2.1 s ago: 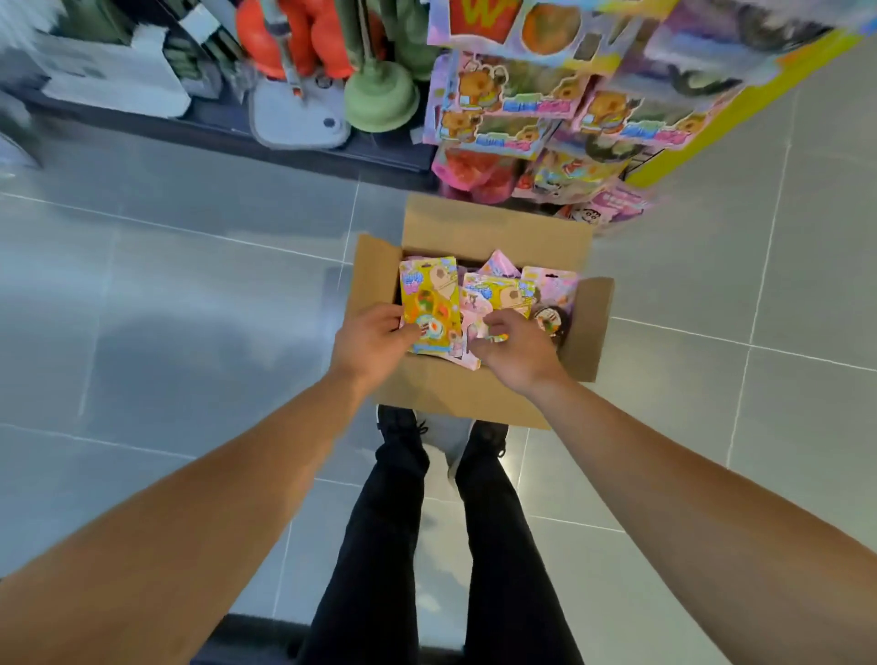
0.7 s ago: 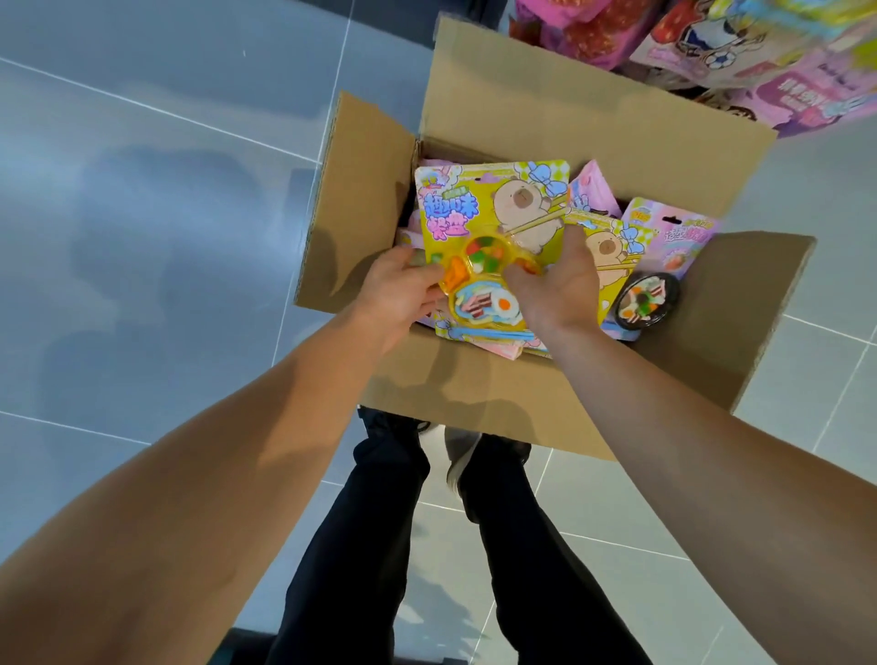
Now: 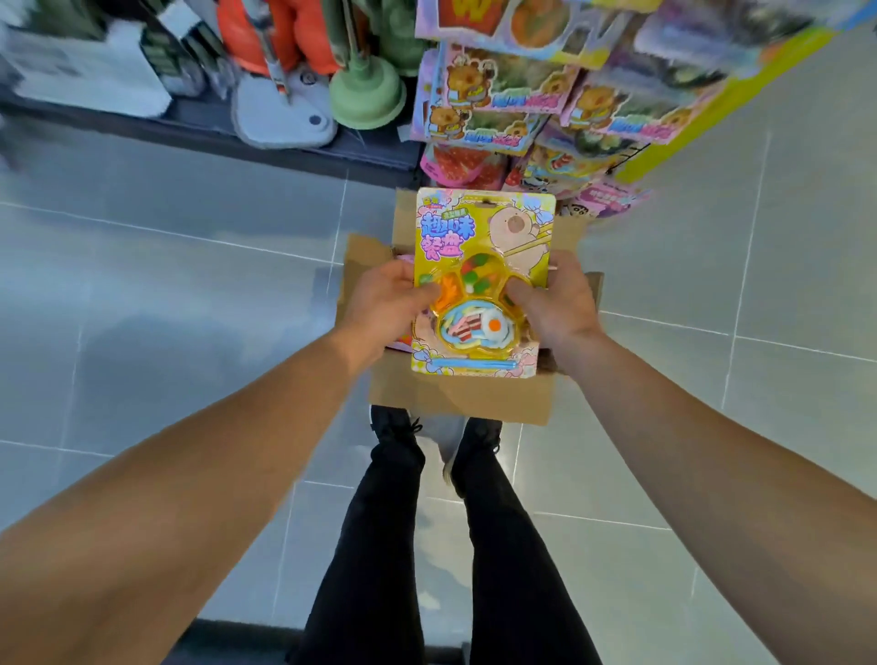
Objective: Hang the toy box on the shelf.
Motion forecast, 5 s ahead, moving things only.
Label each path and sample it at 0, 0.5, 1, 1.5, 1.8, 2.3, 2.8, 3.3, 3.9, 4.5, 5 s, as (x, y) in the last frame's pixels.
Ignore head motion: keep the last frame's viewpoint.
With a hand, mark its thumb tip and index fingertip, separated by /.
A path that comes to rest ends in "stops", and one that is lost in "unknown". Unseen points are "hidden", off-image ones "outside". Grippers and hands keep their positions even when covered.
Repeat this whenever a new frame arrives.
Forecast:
yellow toy food blister pack with orange paw tray: (481, 282) (694, 113) hidden hidden hidden hidden hidden hidden hidden hidden hidden
left hand: (442, 290)/(440, 286) (621, 69)/(588, 91) unknown
right hand: (503, 279)/(524, 260) (824, 87)/outside unknown

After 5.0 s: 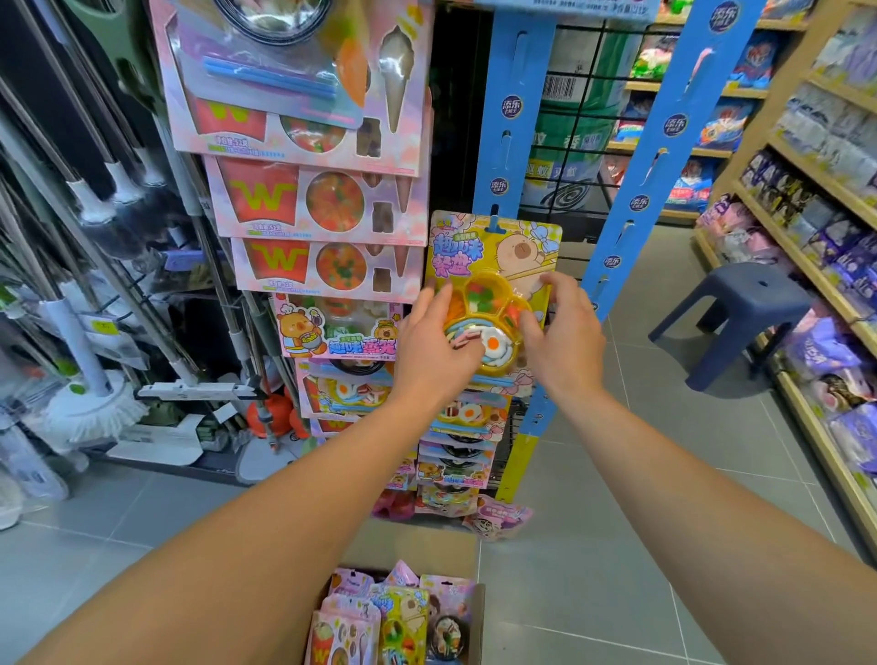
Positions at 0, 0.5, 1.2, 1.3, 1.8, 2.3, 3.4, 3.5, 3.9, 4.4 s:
pink fries toy box: (344, 633) (344, 633) (344, 633) (344, 633) (344, 633) (342, 638) (357, 623) (356, 621) (382, 602) (421, 522)
left hand: (475, 337)/(443, 278) (458, 370)/(434, 303) (370, 479)/(368, 451) (342, 513)/(345, 486) (282, 620)/(284, 604) (313, 640)/(311, 637) (316, 616)/(318, 606) (312, 612)/(315, 599) (315, 607)/(316, 591) (321, 519)/(315, 518)
right hand: (525, 305)/(542, 276) (512, 352)/(531, 305) (423, 498)/(438, 468) (395, 531)/(412, 501) (341, 636)/(359, 608) (361, 650)/(383, 635) (395, 616)/(393, 627) (396, 618)/(396, 627) (437, 618)/(449, 610) (509, 543)/(521, 535)

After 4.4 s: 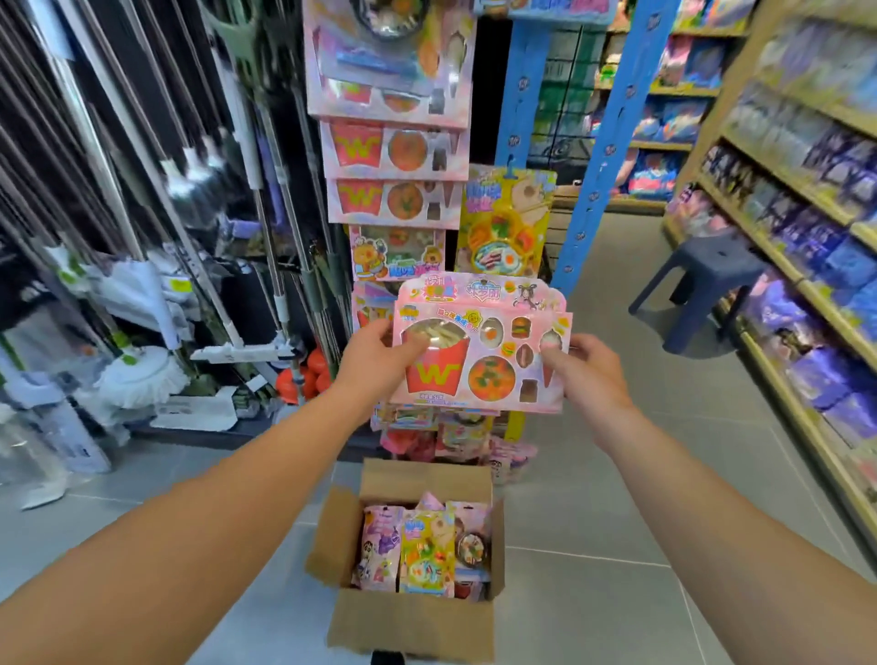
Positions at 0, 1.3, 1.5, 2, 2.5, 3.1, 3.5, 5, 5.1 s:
pink fries toy box: (481, 348) (529, 210) (527, 212) (516, 209) (517, 205) (527, 196) (519, 204) (518, 216) (519, 217)
left hand: (424, 335)/(420, 333) (508, 248)/(518, 172) (491, 254)/(514, 174) (479, 257)/(496, 180) (492, 251)/(496, 170) (494, 248)/(502, 167) (499, 258)/(491, 179) (442, 236)/(469, 176) (442, 231)/(469, 173)
right hand: (542, 342)/(547, 344) (575, 204)/(580, 208) (570, 206)/(574, 209) (564, 197)/(567, 197) (565, 189)/(572, 184) (577, 179)/(584, 175) (566, 186)/(571, 176) (564, 205)/(574, 204) (565, 205)/(576, 204)

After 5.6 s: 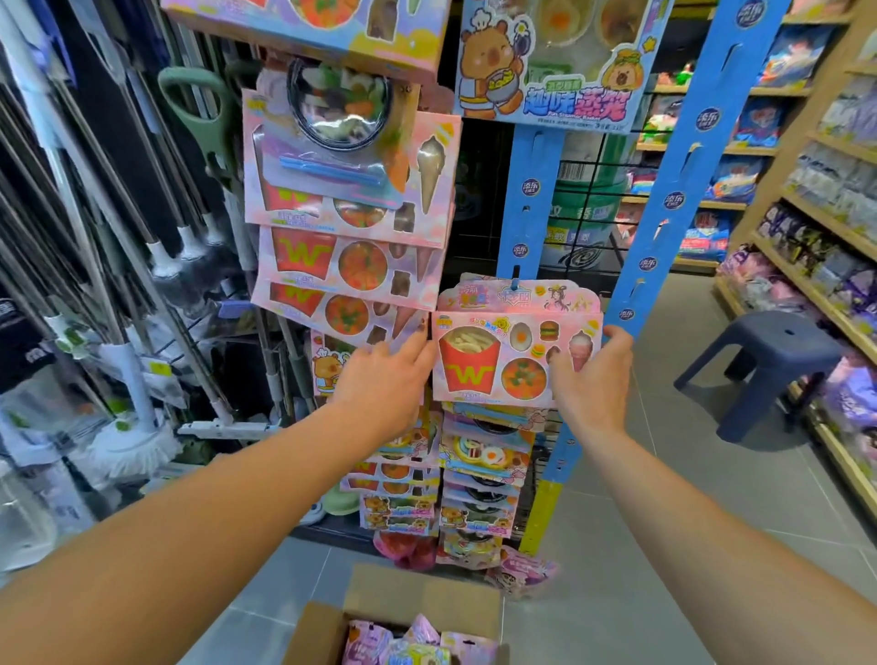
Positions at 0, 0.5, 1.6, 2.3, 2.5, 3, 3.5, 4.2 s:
pink capybara toy box: (333, 366) (333, 366) (359, 378) (358, 387) (364, 389) (353, 379) (364, 380) (364, 380)
left hand: (417, 389)/(437, 326) (440, 402)/(440, 344) (342, 361)/(339, 349) (337, 367)/(336, 353) (332, 368)/(332, 350) (296, 358)/(291, 306) (322, 461)/(324, 432) outside/(348, 653)
right hand: (565, 344)/(600, 329) (544, 358)/(601, 337) (422, 388)/(424, 373) (404, 385)/(417, 362) (409, 382)/(425, 357) (391, 382)/(415, 343) (395, 482)/(424, 448) outside

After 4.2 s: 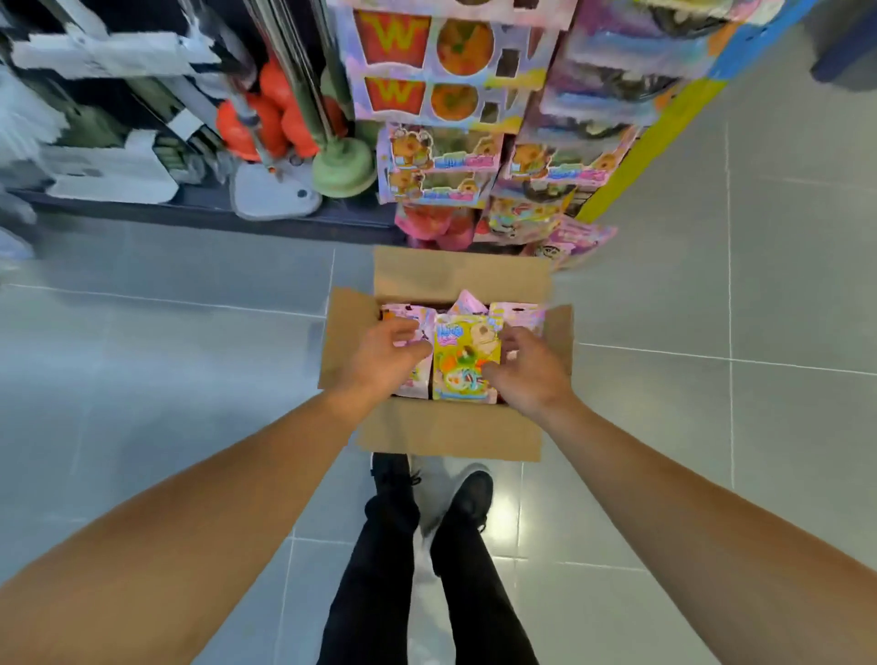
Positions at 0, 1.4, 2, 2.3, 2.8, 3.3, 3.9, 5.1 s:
yellow toy food blister pack with green paw tray: (466, 358) (479, 349) (522, 305) (660, 169) hidden hidden hidden hidden
left hand: (427, 346)/(419, 328) (450, 353)/(458, 339) (467, 319)/(469, 297) (545, 176)/(532, 133) unknown
right hand: (480, 365)/(494, 336) (501, 355)/(513, 350) (561, 313)/(592, 301) (772, 193)/(842, 154) unknown

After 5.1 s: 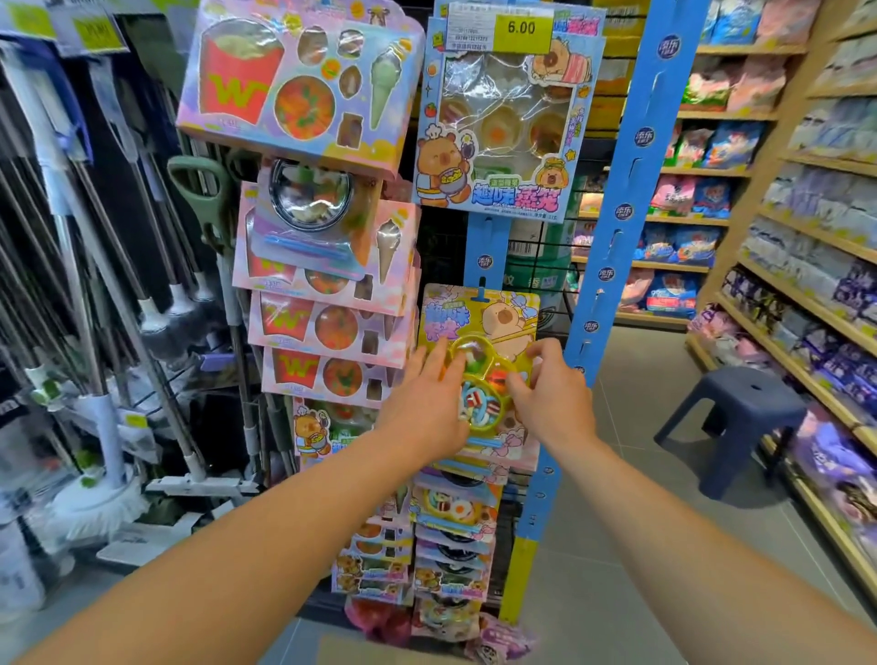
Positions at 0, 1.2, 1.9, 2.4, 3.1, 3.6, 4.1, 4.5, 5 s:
yellow toy food blister pack with green paw tray: (477, 373) (512, 370) stops
blue and purple fries toy box: outside outside outside outside outside outside outside outside (286, 570)
left hand: (466, 419)/(459, 343) (322, 581)/(334, 539) outside outside outside outside outside outside/(263, 642) (207, 528)/(216, 515)
right hand: (510, 367)/(528, 357) (378, 609)/(399, 575) outside outside outside outside outside (355, 657)/(382, 648) (352, 580)/(398, 566)

